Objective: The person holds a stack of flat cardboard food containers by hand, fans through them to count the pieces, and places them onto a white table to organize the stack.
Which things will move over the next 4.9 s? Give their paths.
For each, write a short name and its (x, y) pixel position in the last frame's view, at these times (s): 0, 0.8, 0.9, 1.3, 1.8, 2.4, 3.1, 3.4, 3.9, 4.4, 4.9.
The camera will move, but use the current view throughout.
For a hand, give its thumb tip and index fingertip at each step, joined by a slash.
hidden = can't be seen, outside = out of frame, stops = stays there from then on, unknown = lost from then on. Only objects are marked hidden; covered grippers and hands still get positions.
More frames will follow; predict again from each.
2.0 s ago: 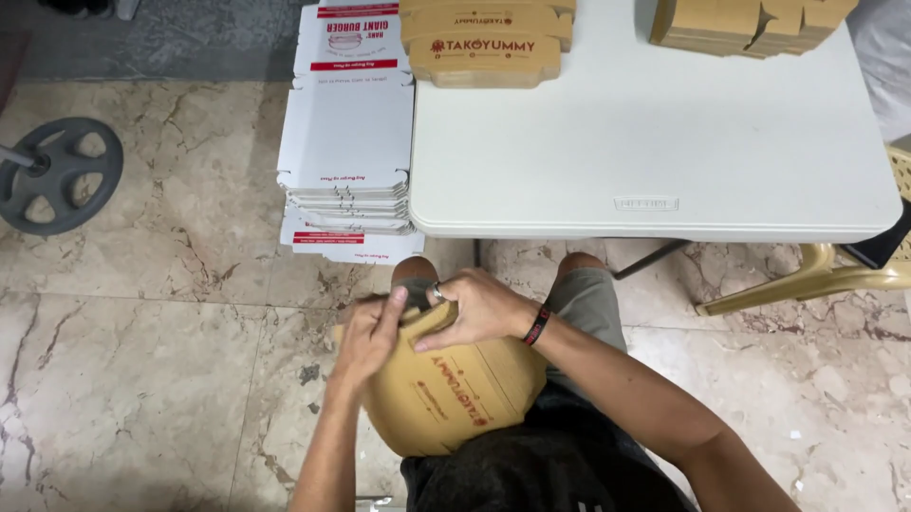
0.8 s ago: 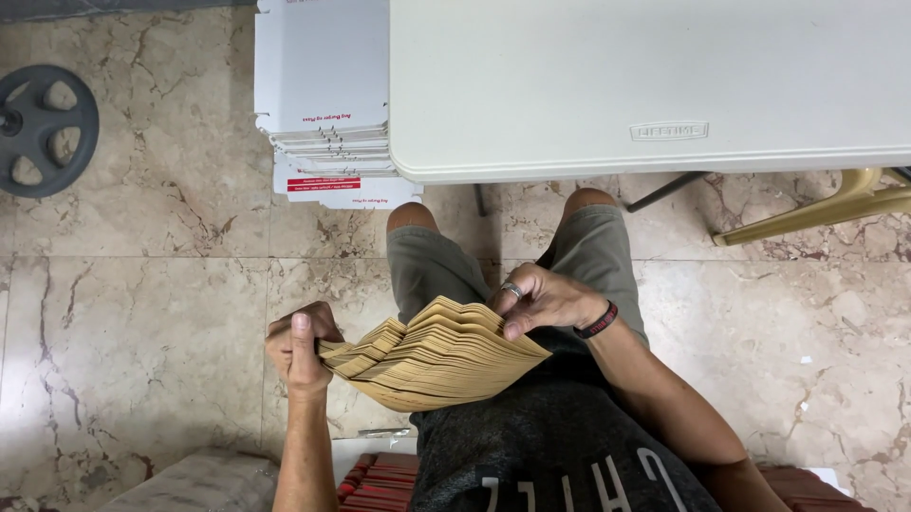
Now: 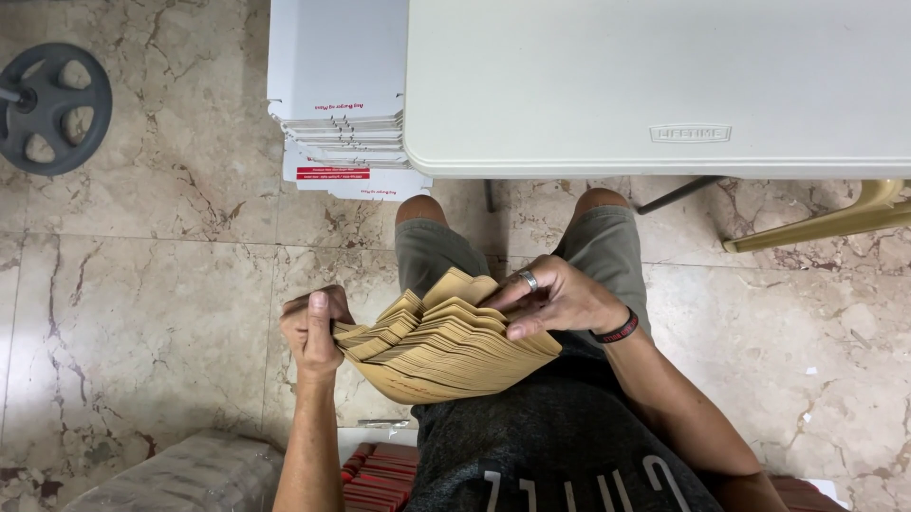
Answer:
stack of flat brown cardboard food containers: (446, 346) (445, 344) (445, 345) (445, 344) (446, 341) (427, 329) (429, 331) (428, 332) (431, 330) (429, 331) (423, 328)
left hand: (319, 295)/(348, 334) (321, 292)/(347, 333) (322, 291)/(349, 332) (322, 290)/(348, 331) (322, 289)/(344, 329) (305, 281)/(331, 321) (303, 282)/(329, 323) (304, 283)/(329, 324) (309, 279)/(332, 321) stops
right hand: (504, 338)/(481, 312) (504, 331)/(487, 312) (503, 331)/(486, 311) (504, 344)/(479, 313) (501, 305)/(478, 269) (468, 316)/(445, 298) (466, 316)/(443, 300) (475, 297)/(446, 252) (468, 332)/(438, 302) (468, 326)/(442, 301) (467, 340)/(432, 294)

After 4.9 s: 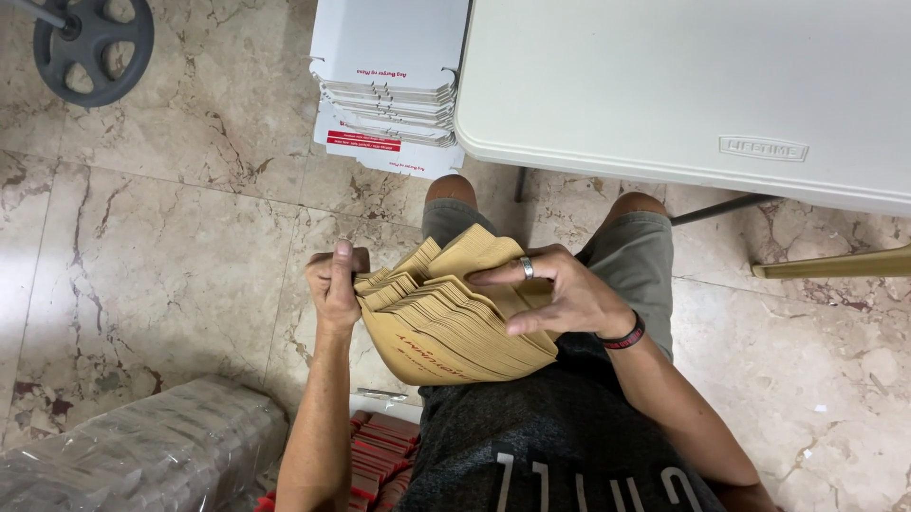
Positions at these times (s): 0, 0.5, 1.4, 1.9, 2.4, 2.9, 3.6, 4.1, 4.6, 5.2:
left hand: (344, 246)/(361, 291) (344, 246)/(360, 291) (349, 244)/(365, 290) (352, 244)/(368, 289) (354, 245)/(368, 290) (359, 244)/(370, 288) (358, 244)/(367, 287) (359, 244)/(369, 287) (364, 239)/(373, 283) (366, 241)/(375, 285)
right hand: (502, 332)/(471, 280) (503, 326)/(477, 279) (498, 332)/(476, 281) (497, 307)/(473, 283) (494, 337)/(475, 278) (498, 288)/(468, 274) (490, 333)/(468, 274) (487, 321)/(470, 274) (487, 346)/(462, 278) (486, 327)/(464, 276)

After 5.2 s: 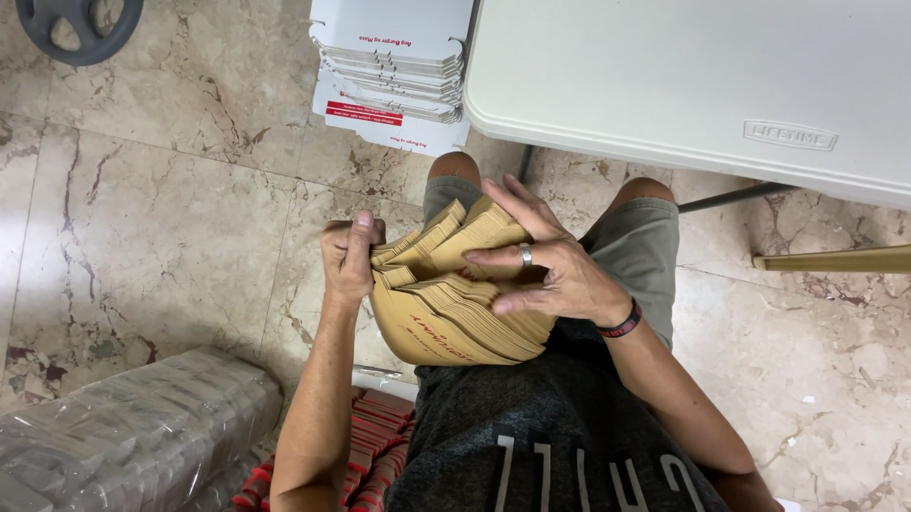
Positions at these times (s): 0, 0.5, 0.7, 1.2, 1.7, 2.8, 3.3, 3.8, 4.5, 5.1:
stack of flat brown cardboard food containers: (460, 289) (458, 288) (459, 290) (459, 288) (460, 289) (459, 287) (457, 288) (457, 287) (454, 288) (476, 269)
left hand: (367, 217)/(375, 264) (371, 214)/(377, 260) (371, 216)/(377, 262) (374, 215)/(379, 261) (377, 214)/(381, 261) (378, 214)/(384, 258) (383, 213)/(388, 258) (382, 212)/(387, 257) (389, 210)/(390, 257) (425, 177)/(416, 228)
right hand: (490, 312)/(470, 259) (487, 335)/(464, 267) (488, 329)/(467, 269) (494, 278)/(469, 271) (489, 331)/(470, 273) (487, 327)/(468, 273) (489, 319)/(465, 281) (480, 325)/(464, 275) (479, 339)/(456, 281) (503, 266)/(586, 184)

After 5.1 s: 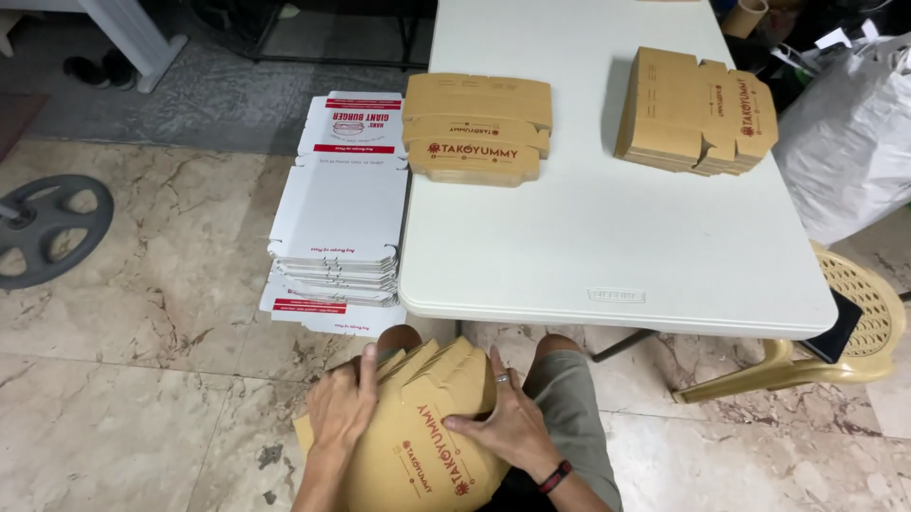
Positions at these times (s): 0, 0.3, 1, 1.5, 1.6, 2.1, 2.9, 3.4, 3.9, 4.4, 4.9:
stack of flat brown cardboard food containers: (420, 434) (419, 422) (450, 282) (478, 274) (481, 269) (471, 256) stops
stack of flat brown cardboard food containers: (700, 102) (700, 102) (700, 102) (700, 102) (700, 102) (700, 102) (703, 104) (699, 103) (711, 91) (811, 161) (786, 211)
left hand: (367, 352)/(361, 399) (350, 354)/(317, 338) (389, 357)/(394, 366) (442, 328)/(440, 339) (445, 327)/(442, 340) (705, 221)/(687, 190) (669, 135)/(650, 134) (668, 135)/(649, 132) (664, 139)/(647, 137) (705, 151)/(702, 68) (675, 197)/(685, 136)
right hand: (441, 422)/(497, 342) (452, 403)/(499, 379) (465, 240)/(449, 185) (532, 167)/(532, 137) (603, 187)/(605, 165) (780, 112)/(794, 139) (751, 120)/(776, 109) (743, 123)/(769, 112) (753, 51)/(764, 74) (806, 136)/(849, 148) (767, 199)/(818, 201)

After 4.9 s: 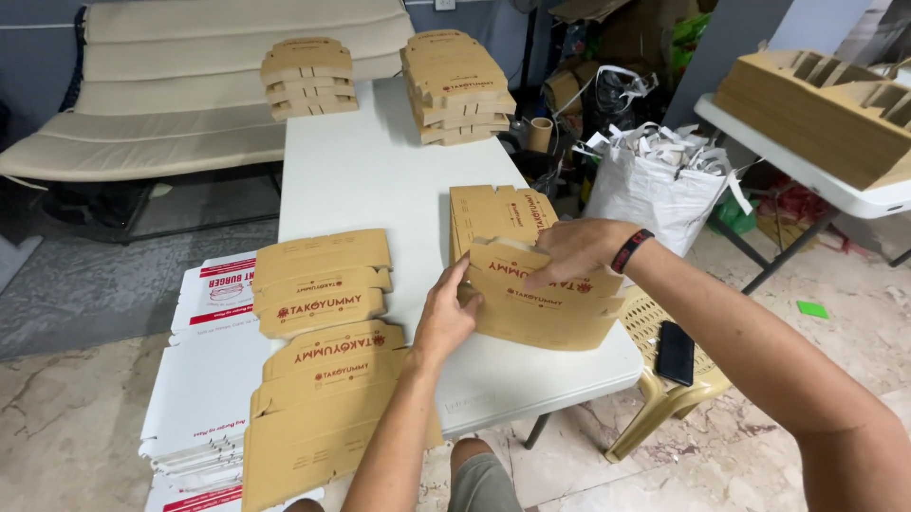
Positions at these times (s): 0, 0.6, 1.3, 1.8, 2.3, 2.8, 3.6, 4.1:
stack of flat brown cardboard food containers: (544, 294) (529, 348) outside outside outside outside stops
left hand: (478, 299)/(470, 253) (492, 370)/(484, 361) outside outside outside outside outside outside
right hand: (519, 293)/(561, 282) (555, 356)/(592, 411) outside/(435, 488) outside outside outside outside outside

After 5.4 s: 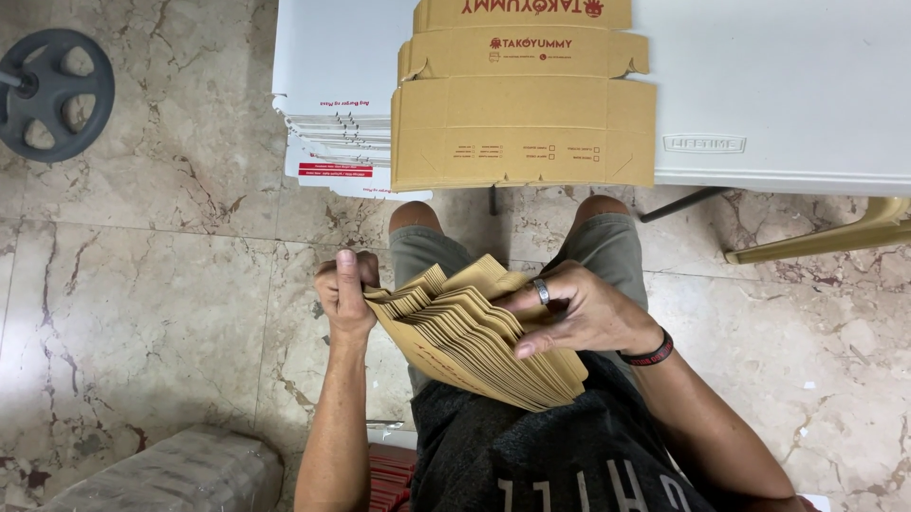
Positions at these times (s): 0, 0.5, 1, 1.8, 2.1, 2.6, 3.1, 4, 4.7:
stack of flat brown cardboard food containers: (477, 336) (477, 333) (478, 333) (475, 331) (477, 331) (471, 330) (473, 328) (481, 330) (502, 299)
left hand: (345, 253)/(374, 303) (352, 251)/(377, 299) (350, 252)/(375, 300) (357, 244)/(377, 296) (359, 245)/(379, 297) (363, 245)/(380, 297) (362, 245)/(379, 295) (463, 274)/(457, 293) (474, 288)/(456, 255)
right hand: (514, 350)/(484, 316) (513, 359)/(484, 310) (519, 351)/(491, 308) (504, 363)/(477, 309) (509, 356)/(480, 306) (502, 378)/(476, 308) (508, 362)/(485, 306) (539, 357)/(537, 344) (552, 217)/(558, 219)

